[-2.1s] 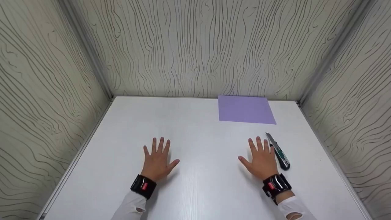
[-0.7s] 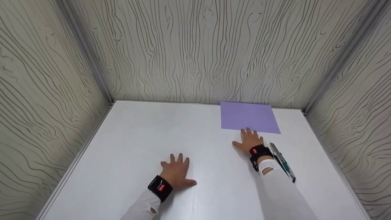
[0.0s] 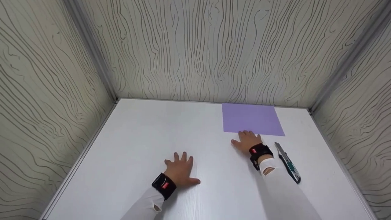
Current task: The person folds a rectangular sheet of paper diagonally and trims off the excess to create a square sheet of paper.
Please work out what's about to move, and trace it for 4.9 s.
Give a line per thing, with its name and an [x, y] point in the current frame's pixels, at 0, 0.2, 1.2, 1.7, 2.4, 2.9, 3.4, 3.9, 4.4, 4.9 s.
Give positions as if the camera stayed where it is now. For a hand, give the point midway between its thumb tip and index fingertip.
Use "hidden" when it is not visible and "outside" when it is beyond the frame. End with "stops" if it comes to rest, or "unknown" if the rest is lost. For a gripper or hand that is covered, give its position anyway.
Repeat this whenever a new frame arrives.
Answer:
purple sheet of paper: [252, 119] [249, 126] [225, 156] [221, 168] [215, 171] [213, 172] [213, 172] [211, 166] [209, 165] [208, 162]
left hand: [201, 174] [201, 173] [219, 163] [213, 170] [216, 177] [214, 180] [214, 180] [211, 183] [206, 180] [205, 179]
right hand: [240, 142] [237, 150] [218, 189] [232, 177] [227, 193] [227, 197] [226, 192] [228, 186] [232, 179] [242, 174]

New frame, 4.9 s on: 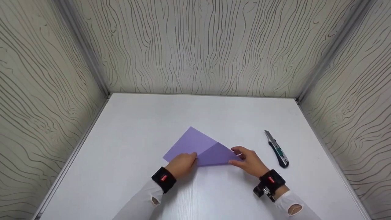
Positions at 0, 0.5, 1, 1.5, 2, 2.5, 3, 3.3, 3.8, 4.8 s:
left hand: [200, 166] [203, 164] [213, 161] [214, 161] [213, 161] stops
right hand: [234, 161] [237, 162] [234, 160] [234, 159] [234, 159] [233, 158] [239, 160] [242, 162] [243, 162] [243, 158]

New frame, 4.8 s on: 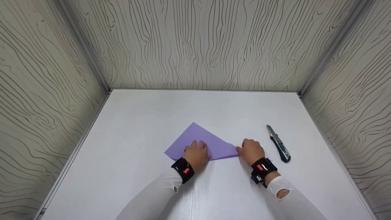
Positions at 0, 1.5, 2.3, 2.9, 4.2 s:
left hand: [212, 156] [213, 156] [210, 160] [214, 170] [221, 172]
right hand: [244, 153] [218, 156] [218, 156] [218, 156] [220, 167]

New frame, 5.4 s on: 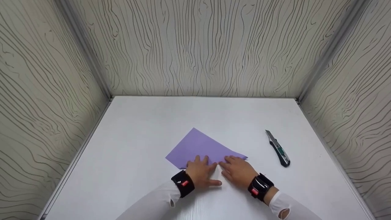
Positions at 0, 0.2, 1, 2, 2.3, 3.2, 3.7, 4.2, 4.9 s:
left hand: [224, 178] [224, 179] [216, 177] [214, 178] [214, 179] [209, 181] [209, 181] [210, 181] [209, 173]
right hand: [226, 172] [229, 171] [229, 170] [232, 170] [236, 171] [237, 171] [243, 174] [243, 175] [236, 180]

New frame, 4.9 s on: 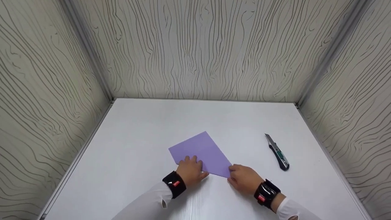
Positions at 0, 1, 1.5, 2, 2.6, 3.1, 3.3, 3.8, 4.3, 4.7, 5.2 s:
purple sheet of paper: [203, 154] [215, 164] [218, 166] [218, 166] [218, 164] [218, 164] [218, 163] [219, 161] [222, 157] [224, 154] [226, 155]
left hand: [208, 175] [221, 177] [224, 179] [222, 179] [223, 178] [223, 178] [223, 178] [215, 167] [199, 147] [206, 151] [206, 153]
right hand: [235, 183] [228, 172] [228, 161] [227, 162] [227, 157] [233, 155] [228, 160] [232, 158] [236, 153] [238, 150] [239, 150]

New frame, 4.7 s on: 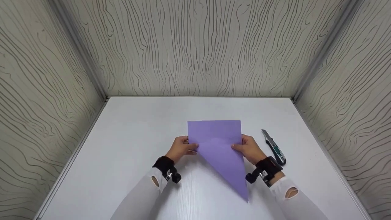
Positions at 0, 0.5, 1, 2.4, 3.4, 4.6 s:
purple sheet of paper: [221, 151] [223, 153] [226, 156] [227, 159] [223, 156] [222, 158]
left hand: [203, 149] [204, 150] [203, 151] [201, 149] [201, 145] [216, 148]
right hand: [235, 146] [237, 147] [239, 149] [243, 152] [239, 146] [234, 147]

